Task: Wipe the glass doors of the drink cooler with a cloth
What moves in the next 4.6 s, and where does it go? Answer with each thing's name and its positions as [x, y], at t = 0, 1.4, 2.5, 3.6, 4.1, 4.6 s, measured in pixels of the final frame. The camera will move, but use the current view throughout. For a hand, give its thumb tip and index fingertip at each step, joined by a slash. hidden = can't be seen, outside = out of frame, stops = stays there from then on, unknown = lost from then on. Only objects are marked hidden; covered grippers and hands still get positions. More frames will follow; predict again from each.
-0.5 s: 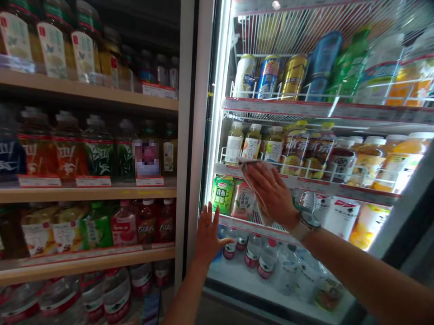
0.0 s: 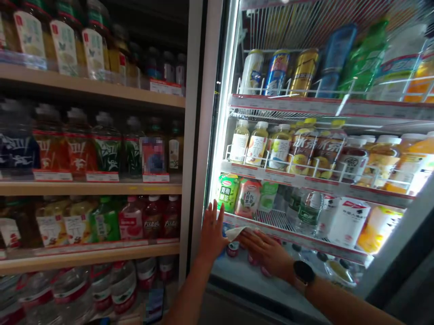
white cleaning cloth: [236, 234] [251, 240] [327, 226] [313, 239] [415, 243] [362, 240]
left hand: [233, 231]/[222, 206] [254, 248]/[241, 215] [255, 245]/[244, 218] [304, 236]/[308, 216] [302, 234]/[308, 216] [301, 234]/[308, 216]
right hand: [255, 248]/[238, 239] [270, 254]/[252, 246] [334, 247]/[324, 232] [316, 257]/[307, 243] [371, 246]/[402, 235] [350, 251]/[351, 233]

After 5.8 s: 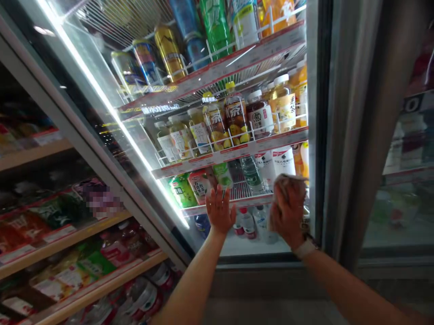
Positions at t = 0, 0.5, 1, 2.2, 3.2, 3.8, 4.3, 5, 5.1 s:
white cleaning cloth: [288, 190] [279, 190] [251, 224] [275, 193] [251, 222] [294, 184] [281, 190] [276, 194] [301, 181]
left hand: [233, 205]/[227, 191] [237, 210]/[229, 197] [239, 210]/[230, 199] [240, 216]/[232, 204] stops
right hand: [274, 204]/[274, 188] [276, 205]/[267, 193] [261, 233]/[250, 231] [266, 208]/[257, 196] [255, 232]/[246, 230] [275, 199]/[283, 183] [276, 205]/[270, 193] [270, 206]/[266, 196] [285, 194]/[292, 178]

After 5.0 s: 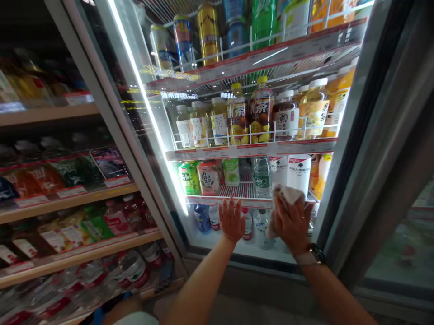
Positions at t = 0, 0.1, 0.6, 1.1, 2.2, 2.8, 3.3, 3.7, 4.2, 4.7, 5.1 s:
white cleaning cloth: [286, 200] [318, 191] [264, 197] [285, 188] [276, 177] [255, 204] [252, 207] [308, 191] [255, 222] [320, 196] [255, 232]
left hand: [242, 215]/[238, 202] [242, 215]/[239, 202] [243, 195]/[236, 179] [244, 195]/[237, 179] [243, 196]/[237, 180] [242, 195]/[237, 180] [241, 196]/[237, 180] [242, 202]/[238, 188] [245, 211]/[240, 197] stops
right hand: [277, 210]/[275, 198] [296, 201]/[308, 186] [258, 211]/[252, 198] [269, 202]/[271, 188] [271, 191]/[273, 175] [268, 214]/[255, 205] [260, 219]/[247, 211] [304, 200]/[305, 186] [265, 230]/[254, 225] [320, 206]/[321, 189] [269, 240]/[256, 234]

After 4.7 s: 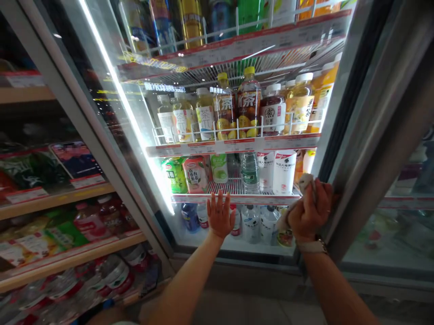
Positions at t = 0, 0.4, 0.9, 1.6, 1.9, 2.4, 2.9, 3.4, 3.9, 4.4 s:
white cleaning cloth: [304, 191] [242, 230] [278, 193] [306, 197] [272, 226] [294, 189] [226, 211] [215, 195] [198, 195] [181, 182]
left hand: [233, 210]/[227, 196] [232, 210]/[227, 196] [232, 210]/[228, 196] [232, 209]/[228, 196] [233, 209]/[228, 196] [233, 210]/[228, 196] [214, 212]/[213, 195] [193, 205]/[183, 191] [193, 205]/[184, 192] [165, 206]/[149, 194]
right hand: [303, 201]/[305, 185] [256, 236]/[243, 231] [273, 203]/[268, 188] [302, 207]/[302, 194] [274, 239]/[263, 233] [284, 202]/[287, 187] [236, 220]/[224, 213] [218, 206]/[207, 195] [206, 208]/[193, 202] [186, 196]/[171, 188]

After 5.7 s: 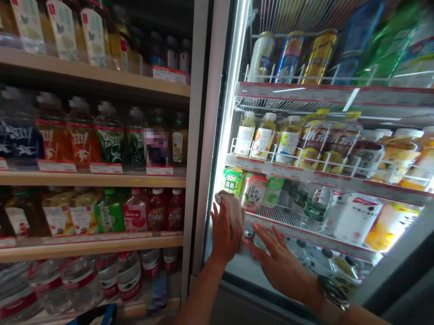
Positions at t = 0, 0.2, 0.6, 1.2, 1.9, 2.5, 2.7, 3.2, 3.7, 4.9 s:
white cleaning cloth: [231, 209] [232, 206] [233, 206] [234, 207] [228, 203] [225, 202] [215, 204] [216, 204] [214, 210] [231, 215]
left hand: [239, 227]/[224, 206] [247, 220]/[229, 203] [247, 218]/[230, 201] [241, 216]/[232, 201] [236, 218]/[231, 203] [229, 207]/[218, 193] [227, 210]/[213, 196] [228, 209]/[215, 195] [225, 217]/[213, 203] [236, 224]/[229, 210]
right hand: [264, 253]/[242, 238] [285, 254]/[270, 238] [269, 238]/[261, 222] [282, 245]/[282, 232] [242, 182]/[232, 162] [240, 183]/[233, 163] [240, 191]/[235, 171] [241, 200]/[237, 179] [242, 199]/[238, 180] [254, 217]/[246, 201]

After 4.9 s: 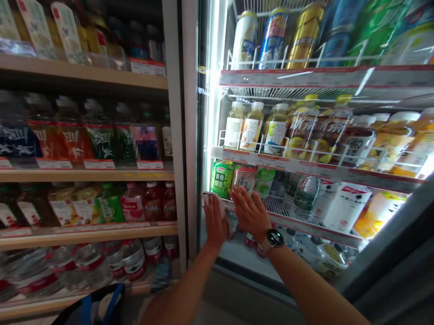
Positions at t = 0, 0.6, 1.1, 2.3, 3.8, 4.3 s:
white cleaning cloth: [217, 206] [210, 206] [204, 203] [214, 198] [242, 215] [245, 211]
left hand: [223, 214]/[215, 201] [215, 214]/[209, 200] [216, 212]/[207, 198] [222, 207]/[216, 194] [238, 224]/[245, 213] [245, 224]/[248, 210]
right hand: [239, 208]/[230, 193] [238, 208]/[230, 194] [237, 208]/[230, 193] [259, 217]/[260, 201] stops

